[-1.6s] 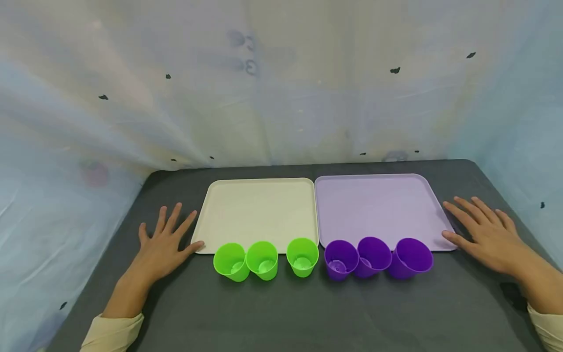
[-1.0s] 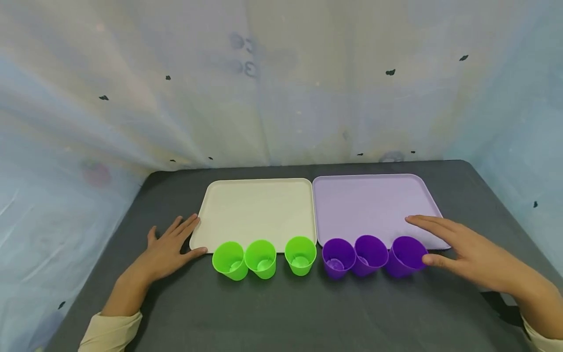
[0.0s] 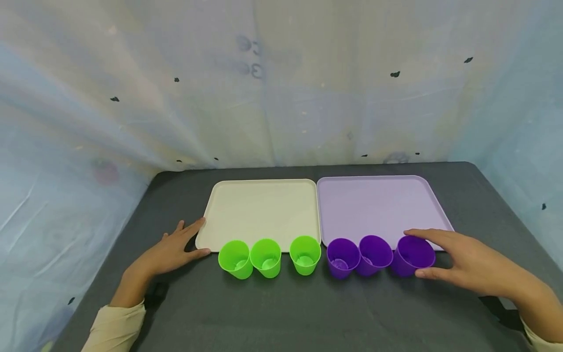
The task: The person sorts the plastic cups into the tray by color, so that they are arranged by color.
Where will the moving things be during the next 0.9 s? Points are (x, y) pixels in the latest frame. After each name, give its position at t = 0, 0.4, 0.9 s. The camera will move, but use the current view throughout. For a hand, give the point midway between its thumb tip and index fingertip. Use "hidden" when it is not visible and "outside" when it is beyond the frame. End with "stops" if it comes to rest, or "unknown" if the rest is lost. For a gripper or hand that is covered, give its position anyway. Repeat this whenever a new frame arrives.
purple plastic cup: (413, 255) (417, 251) (421, 236)
right hand: (406, 254) (411, 251) (412, 236)

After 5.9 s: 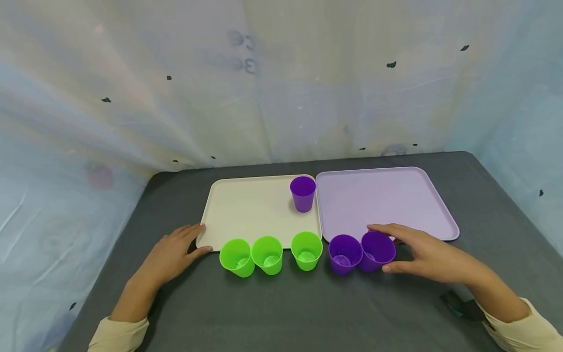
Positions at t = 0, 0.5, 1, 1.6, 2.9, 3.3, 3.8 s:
purple plastic cup: (376, 250) (377, 250) (377, 251) (379, 249) (373, 232) (363, 215) (345, 200)
right hand: (373, 250) (373, 247) (371, 249) (372, 248) (368, 231) (357, 214) (338, 201)

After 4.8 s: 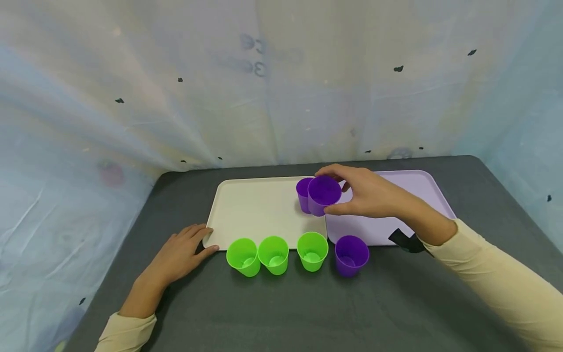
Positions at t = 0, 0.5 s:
purple plastic cup: (324, 195) (302, 196)
right hand: (317, 195) (296, 194)

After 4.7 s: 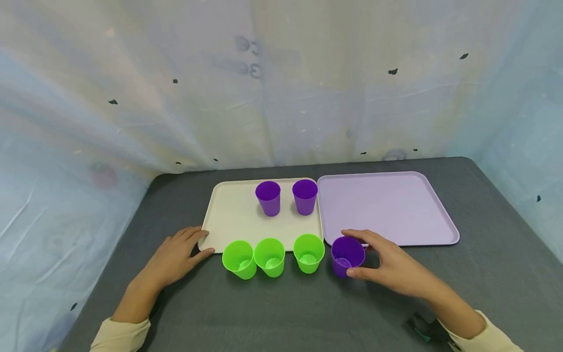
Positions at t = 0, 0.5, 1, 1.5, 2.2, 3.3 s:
purple plastic cup: (347, 256) (347, 257) (349, 254) (361, 240) (359, 235) (329, 224)
right hand: (341, 253) (341, 255) (342, 253) (354, 238) (352, 233) (323, 223)

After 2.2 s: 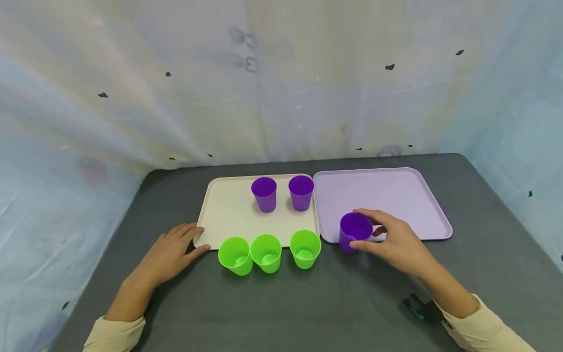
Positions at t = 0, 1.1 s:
purple plastic cup: (355, 232) (326, 221)
right hand: (348, 229) (320, 220)

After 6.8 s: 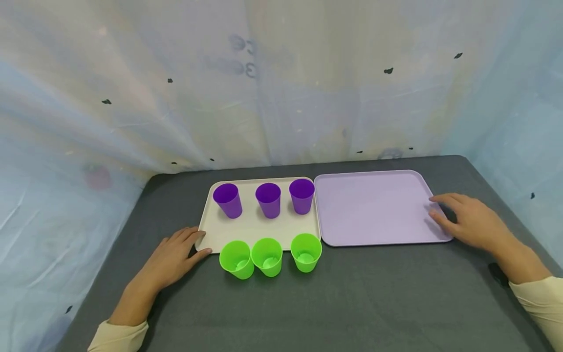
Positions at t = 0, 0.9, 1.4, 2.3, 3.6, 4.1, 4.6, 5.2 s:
green plastic cup: (237, 259) (237, 259) (237, 259) (236, 258) (225, 253) (224, 245) (244, 225) (265, 216)
left hand: (204, 242) (203, 241) (201, 236) (230, 256) (222, 257) (219, 247) (242, 228) (263, 219)
right hand: (429, 209) (431, 228) (434, 230) stops

